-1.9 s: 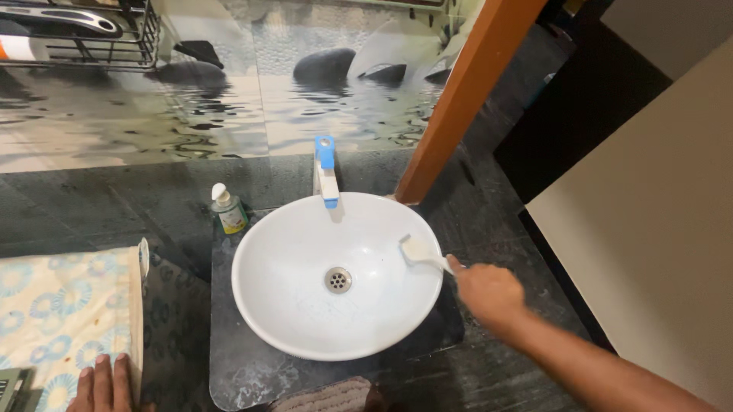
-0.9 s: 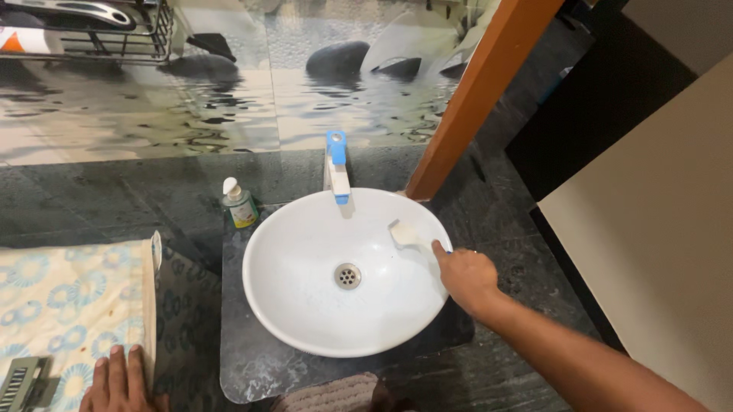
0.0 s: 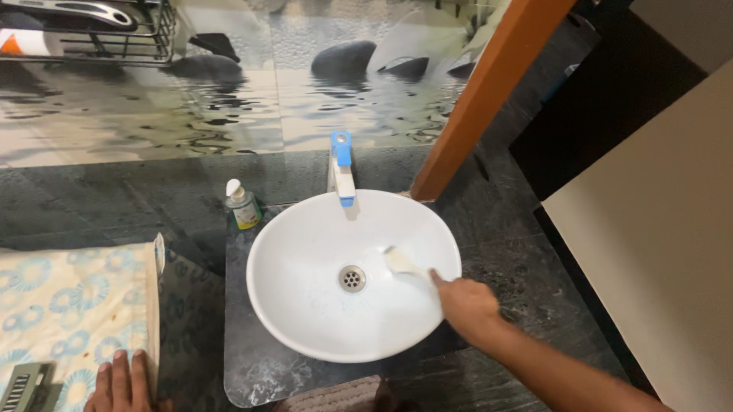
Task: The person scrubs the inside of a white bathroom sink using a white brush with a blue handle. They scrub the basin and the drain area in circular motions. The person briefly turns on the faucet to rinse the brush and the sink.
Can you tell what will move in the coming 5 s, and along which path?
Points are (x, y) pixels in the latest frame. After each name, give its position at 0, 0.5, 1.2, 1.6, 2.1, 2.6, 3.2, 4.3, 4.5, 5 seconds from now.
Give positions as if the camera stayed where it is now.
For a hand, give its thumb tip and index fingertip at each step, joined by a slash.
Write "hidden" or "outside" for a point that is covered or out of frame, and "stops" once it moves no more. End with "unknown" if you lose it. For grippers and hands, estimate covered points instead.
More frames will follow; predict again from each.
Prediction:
white scrub brush with blue handle: (416, 270) (417, 247) (441, 247) (379, 230) (416, 226) (320, 311) (311, 305) (395, 316) (344, 337) (334, 333)
left hand: (163, 391)/(139, 351) (160, 395)/(137, 356) (160, 397)/(139, 354) (166, 401)/(139, 356) (160, 405)/(134, 361) (163, 403)/(139, 356) (160, 399)/(141, 354) (170, 408)/(142, 352) (168, 408)/(142, 352) (165, 411)/(141, 357)
right hand: (453, 296)/(436, 268) (454, 286)/(434, 253) (471, 263)/(464, 249) (421, 255)/(397, 229) (443, 259)/(437, 235) (350, 331)/(346, 318) (344, 323)/(335, 313) (418, 330)/(416, 332) (387, 344)/(376, 342) (379, 333)/(368, 334)

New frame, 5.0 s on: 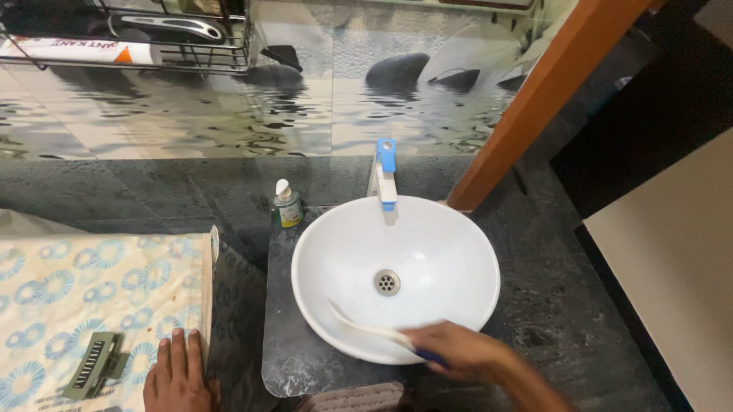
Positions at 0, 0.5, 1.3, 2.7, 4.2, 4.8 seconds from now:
white scrub brush with blue handle: (372, 331) (354, 319) (371, 333) (410, 326) (345, 291) (374, 327)
right hand: (417, 336)/(405, 335) (386, 333)/(378, 324) (413, 350)/(406, 336) (433, 336)/(428, 326) (366, 311)/(360, 301) (408, 345)/(401, 336)

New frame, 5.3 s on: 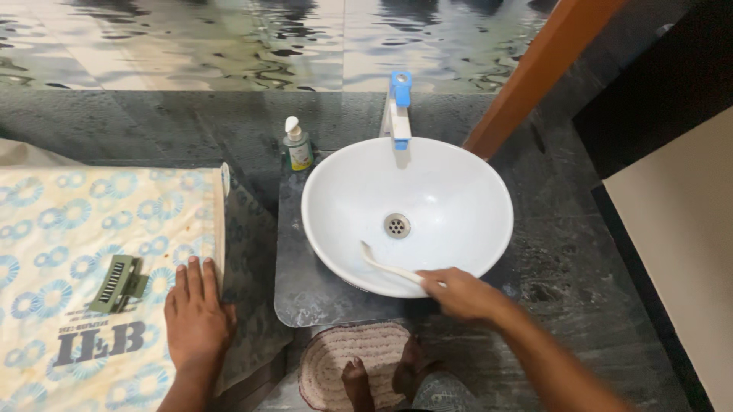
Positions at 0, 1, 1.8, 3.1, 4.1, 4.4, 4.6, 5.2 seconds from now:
white scrub brush with blue handle: (392, 269) (428, 271) (424, 266) (452, 257) (446, 261) (361, 231) (393, 186) (361, 232)
right hand: (422, 279)/(415, 274) (449, 287)/(448, 280) (447, 279)/(444, 269) (469, 281)/(469, 270) (467, 286)/(465, 274) (387, 254)/(384, 243) (401, 218)/(405, 201) (380, 259)/(380, 244)

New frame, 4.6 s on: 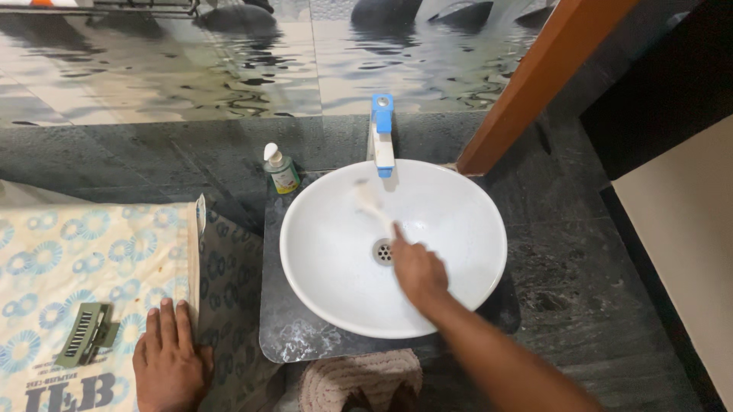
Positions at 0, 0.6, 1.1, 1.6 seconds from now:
white scrub brush with blue handle: (380, 213) (346, 267) (354, 274) (353, 251)
left hand: (207, 349)/(180, 302) (201, 342)/(179, 300) (208, 343)/(180, 298) (206, 314)/(199, 299)
right hand: (389, 248)/(394, 228) (365, 298)/(366, 278) (373, 301)/(375, 285) (357, 288)/(371, 264)

